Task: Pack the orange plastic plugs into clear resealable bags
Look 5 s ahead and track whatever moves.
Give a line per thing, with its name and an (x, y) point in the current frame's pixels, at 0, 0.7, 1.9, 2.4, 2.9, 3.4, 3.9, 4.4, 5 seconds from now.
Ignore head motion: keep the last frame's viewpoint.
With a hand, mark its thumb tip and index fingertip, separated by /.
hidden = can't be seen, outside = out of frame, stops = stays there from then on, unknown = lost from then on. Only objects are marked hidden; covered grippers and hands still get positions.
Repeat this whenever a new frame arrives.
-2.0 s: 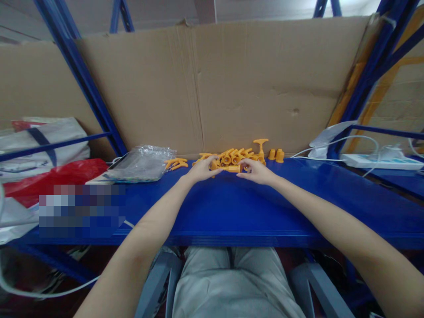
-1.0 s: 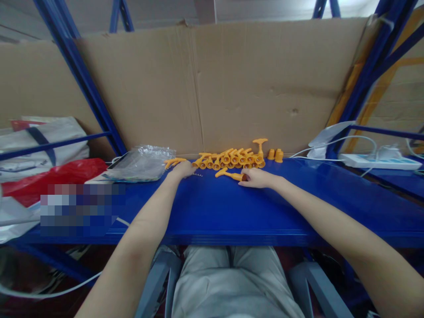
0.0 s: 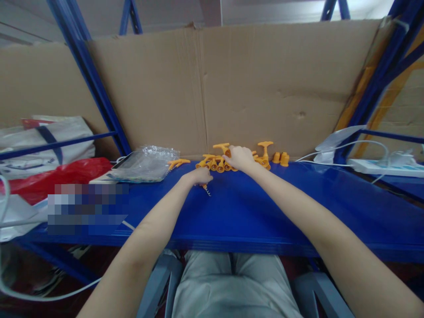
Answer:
orange T-handle corkscrew: (205, 187) (206, 187) (207, 186) (208, 187) (211, 185) (216, 178) (217, 178) (221, 165) (223, 166)
orange plastic sleeve: (285, 161) (285, 161) (284, 160) (287, 165) (288, 167) (288, 168) (277, 172) (257, 165) (255, 164)
left hand: (209, 179)/(206, 186) (210, 179)/(207, 185) (210, 179)/(209, 185) (211, 180)/(209, 185) (211, 179)/(211, 185) (210, 175)/(213, 173) (209, 181)/(211, 180) (219, 169)/(219, 162) (220, 169)/(221, 162)
right hand: (223, 154)/(230, 152) (222, 159)/(227, 159) (281, 162)/(278, 161) (287, 167)/(284, 166) (286, 171)/(284, 171) (280, 172)/(284, 174) (277, 178)/(279, 176) (255, 170)/(252, 164) (253, 169)/(248, 163)

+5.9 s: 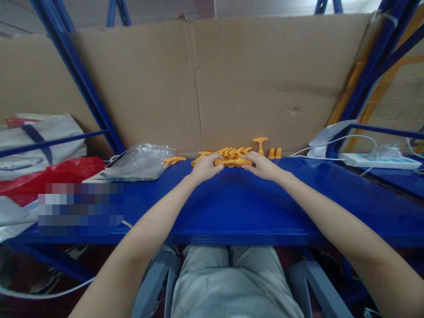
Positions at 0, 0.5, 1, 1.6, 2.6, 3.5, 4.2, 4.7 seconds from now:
right hand: (242, 165)/(237, 160) (243, 167)/(239, 155) (242, 153)/(241, 167) (243, 152)/(243, 170) (242, 154)/(243, 167) (242, 154)/(243, 166) stops

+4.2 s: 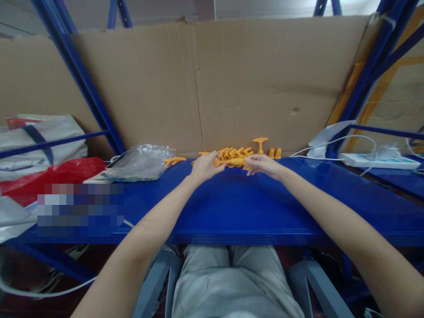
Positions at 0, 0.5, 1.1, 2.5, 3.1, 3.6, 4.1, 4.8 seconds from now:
orange T-handle corkscrew: (219, 162) (220, 162) (221, 155) (225, 153) (229, 149) (222, 143) hidden hidden
orange plastic sleeve: (238, 161) (238, 162) (240, 154) (243, 152) (247, 148) (232, 148) hidden hidden
orange T-handle corkscrew: (170, 162) (170, 162) (170, 162) (174, 163) (176, 169) (178, 175) (182, 182) (193, 184)
orange T-handle corkscrew: (180, 159) (180, 159) (180, 159) (184, 158) (184, 162) (184, 167) stops
left hand: (223, 164)/(218, 159) (223, 165)/(218, 159) (206, 155)/(202, 147) (186, 166)/(188, 166) (192, 170)/(189, 167) (213, 180)/(201, 187) (219, 183)/(211, 191) (196, 172)/(193, 175)
right hand: (242, 159)/(244, 163) (243, 157)/(246, 164) (246, 154)/(248, 154) (247, 152)/(250, 151) (248, 149)/(252, 146) (230, 153)/(229, 144) (214, 154)/(212, 151) (230, 147)/(230, 147)

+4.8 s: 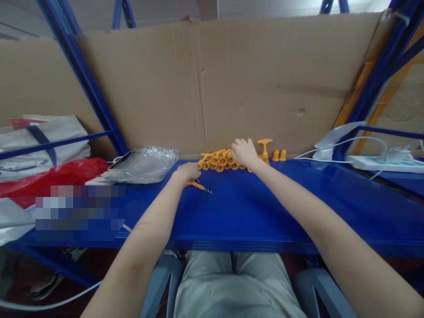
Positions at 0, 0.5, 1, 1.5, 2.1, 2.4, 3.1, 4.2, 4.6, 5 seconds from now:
orange T-handle corkscrew: (196, 185) (196, 185) (196, 185) (196, 185) (196, 185) (198, 187) (214, 178) (216, 174) (222, 169) (222, 168)
orange plastic sleeve: (275, 155) (275, 155) (275, 156) (277, 158) (283, 166) (286, 169) (284, 167) (267, 170) (255, 167) (254, 167)
left hand: (199, 174)/(196, 176) (199, 178)/(195, 179) (200, 177)/(197, 177) (200, 178)/(196, 178) (197, 179)/(196, 179) (196, 183)/(197, 180) (210, 181)/(207, 181) (217, 175)/(214, 172) (221, 173)/(219, 168) (221, 173)/(219, 167)
right hand: (234, 148)/(234, 149) (279, 154)/(278, 148) (279, 160)/(276, 150) (279, 155)/(280, 153) (281, 160)/(285, 161) (282, 161)/(285, 163) (276, 169)/(281, 168) (268, 175)/(265, 169) (255, 174)/(253, 164) (254, 173)/(251, 163)

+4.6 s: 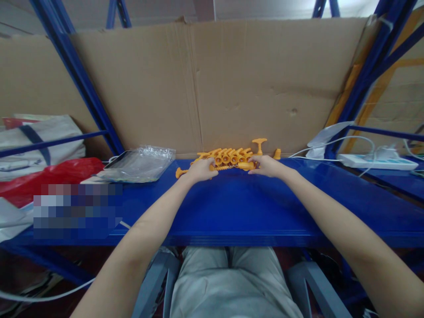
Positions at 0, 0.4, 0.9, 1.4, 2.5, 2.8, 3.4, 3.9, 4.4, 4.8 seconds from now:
orange plastic sleeve: (246, 165) (246, 165) (240, 163) (240, 164) (239, 162) stops
left hand: (216, 172)/(214, 167) (216, 171)/(215, 166) (219, 167)/(221, 164) (218, 167)/(221, 164) (219, 166)/(220, 162) (219, 167)/(220, 163) (219, 166)/(221, 161) (222, 165)/(220, 160) stops
right hand: (249, 172)/(247, 163) (248, 172)/(246, 162) (241, 170)/(238, 160) (239, 168)/(238, 165) (242, 163)/(242, 169) (242, 164)/(239, 162) (246, 151)/(243, 165) (242, 159)/(244, 162) (240, 165)/(242, 159) (240, 165)/(243, 158)

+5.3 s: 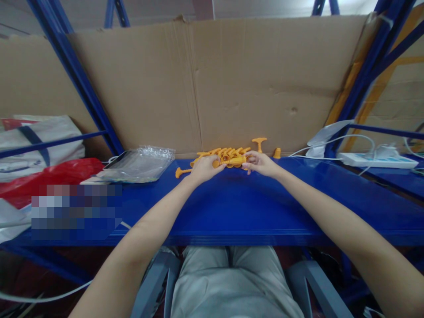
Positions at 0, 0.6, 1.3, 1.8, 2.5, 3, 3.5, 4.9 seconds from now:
orange T-handle corkscrew: (219, 163) (221, 162) (227, 153) (219, 142) (203, 152) hidden hidden hidden
orange T-handle corkscrew: (182, 171) (182, 171) (182, 171) (194, 175) (199, 180) stops
orange plastic sleeve: (237, 160) (238, 161) (244, 152) (233, 144) hidden hidden hidden hidden
orange plastic sleeve: (277, 153) (277, 153) (277, 153) (277, 153) (277, 153) (277, 153) (277, 153) (286, 159)
left hand: (224, 164)/(220, 163) (224, 164)/(219, 160) (210, 162)/(207, 156) (192, 175)/(194, 172) (200, 179)/(204, 178) stops
right hand: (241, 166)/(242, 158) (241, 157)/(245, 166) (247, 149)/(252, 152) (227, 147)/(232, 141) (203, 159)/(201, 153) (235, 137)/(230, 132) (277, 154)/(277, 145) (287, 154)/(291, 148)

